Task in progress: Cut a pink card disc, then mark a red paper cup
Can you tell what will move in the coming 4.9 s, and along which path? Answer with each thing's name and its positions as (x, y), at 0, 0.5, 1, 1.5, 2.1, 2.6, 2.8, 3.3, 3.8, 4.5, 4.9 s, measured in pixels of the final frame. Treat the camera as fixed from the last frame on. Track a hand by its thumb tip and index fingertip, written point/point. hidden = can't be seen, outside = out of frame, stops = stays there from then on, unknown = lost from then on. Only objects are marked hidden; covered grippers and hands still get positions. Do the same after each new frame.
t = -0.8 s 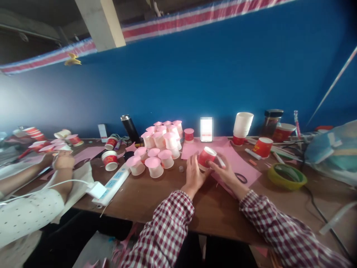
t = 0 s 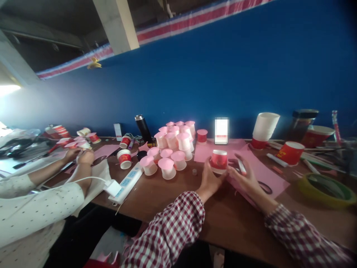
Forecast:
red paper cup: (219, 162) (215, 160) (215, 158) (217, 155) (217, 158) (221, 162) (219, 162) (219, 162) (219, 161) (223, 159) (222, 162)
white marker with red end: (242, 167) (250, 164) (243, 171) (246, 165) (243, 171) (238, 175) (237, 176) (236, 176) (235, 178) (237, 185) (239, 179)
left hand: (229, 173)/(213, 156) (223, 168)/(212, 158) (221, 165)/(213, 158) (211, 158)/(216, 161) (225, 168)/(217, 158) (229, 175)/(216, 157) (228, 174)/(216, 157) (227, 174)/(217, 158) (228, 174)/(218, 161) (220, 165)/(224, 173) (230, 172)/(222, 164)
right hand: (229, 166)/(235, 153) (241, 162)/(237, 159) (234, 167)/(230, 163) (242, 163)/(237, 155) (234, 167)/(233, 164) (231, 169)/(227, 169) (230, 171)/(226, 168) (228, 172)/(224, 168) (228, 175)/(222, 168) (228, 179)/(225, 172) (230, 173)/(226, 168)

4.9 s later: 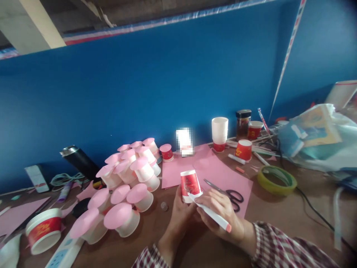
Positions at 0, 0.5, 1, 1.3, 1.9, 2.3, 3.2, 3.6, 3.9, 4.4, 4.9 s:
white marker with red end: (211, 214) (209, 210) (207, 209) (207, 210) (207, 209) (208, 208) (212, 203) (214, 202) (215, 200) (217, 196) (218, 195)
right hand: (201, 206)/(195, 204) (199, 205)/(193, 202) (200, 208)/(192, 200) (199, 207)/(191, 200) (198, 205)/(193, 201) (199, 203)/(194, 201) (202, 199)/(198, 196) (204, 198)/(199, 195) (205, 195)/(200, 192) (207, 192)/(203, 189) (208, 190)/(204, 188)

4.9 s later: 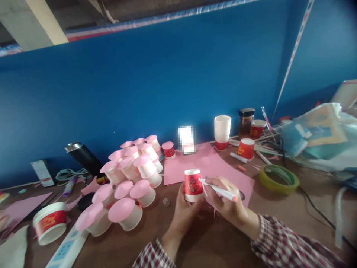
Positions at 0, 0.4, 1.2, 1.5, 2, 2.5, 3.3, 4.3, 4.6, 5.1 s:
white marker with red end: (220, 191) (221, 191) (220, 193) (220, 191) (222, 193) (222, 190) (214, 199) (215, 197) (217, 195) (214, 199)
left hand: (205, 197)/(194, 182) (204, 196)/(196, 182) (206, 197)/(197, 182) (205, 198)/(198, 182) (203, 196)/(196, 182) (196, 191)/(194, 180) (199, 194)/(191, 182) (198, 192)/(190, 182) (198, 192)/(189, 182) (202, 193)/(192, 183)
right hand: (210, 186)/(206, 185) (210, 187)/(207, 184) (211, 187)/(206, 188) (210, 187)/(206, 187) (211, 187)/(207, 188) (211, 186)/(208, 182) (204, 195)/(199, 191) (205, 193)/(201, 191) (208, 191)/(204, 191) (204, 196)/(199, 193)

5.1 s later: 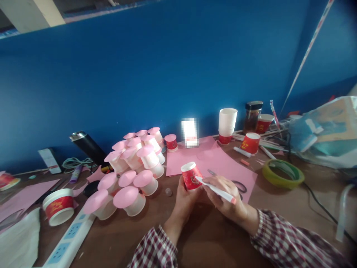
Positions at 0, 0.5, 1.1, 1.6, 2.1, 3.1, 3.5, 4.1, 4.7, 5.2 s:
white marker with red end: (217, 191) (216, 190) (217, 190) (217, 189) (217, 189) (217, 189) (222, 185) (219, 185) (220, 184) (218, 187)
right hand: (207, 187)/(202, 184) (206, 187)/(201, 183) (207, 186)/(201, 182) (207, 187)/(201, 183) (208, 184)/(201, 183) (209, 184)/(205, 182) (212, 181)/(208, 177) (210, 183)/(206, 179) (211, 182)/(207, 177) (210, 183)/(205, 181)

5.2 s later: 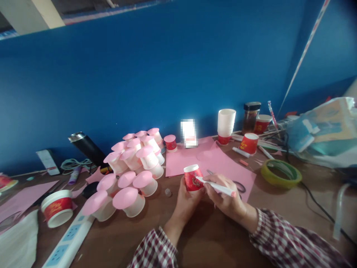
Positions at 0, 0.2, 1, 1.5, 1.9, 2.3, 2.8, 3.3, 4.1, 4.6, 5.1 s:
left hand: (205, 187)/(196, 176) (205, 186)/(195, 176) (208, 188)/(198, 177) (205, 186)/(195, 176) (201, 185)/(193, 174) (201, 185)/(194, 175) (202, 186)/(196, 175) (202, 186)/(195, 175) (202, 185)/(195, 175) (200, 184)/(194, 175) (197, 184)/(193, 175)

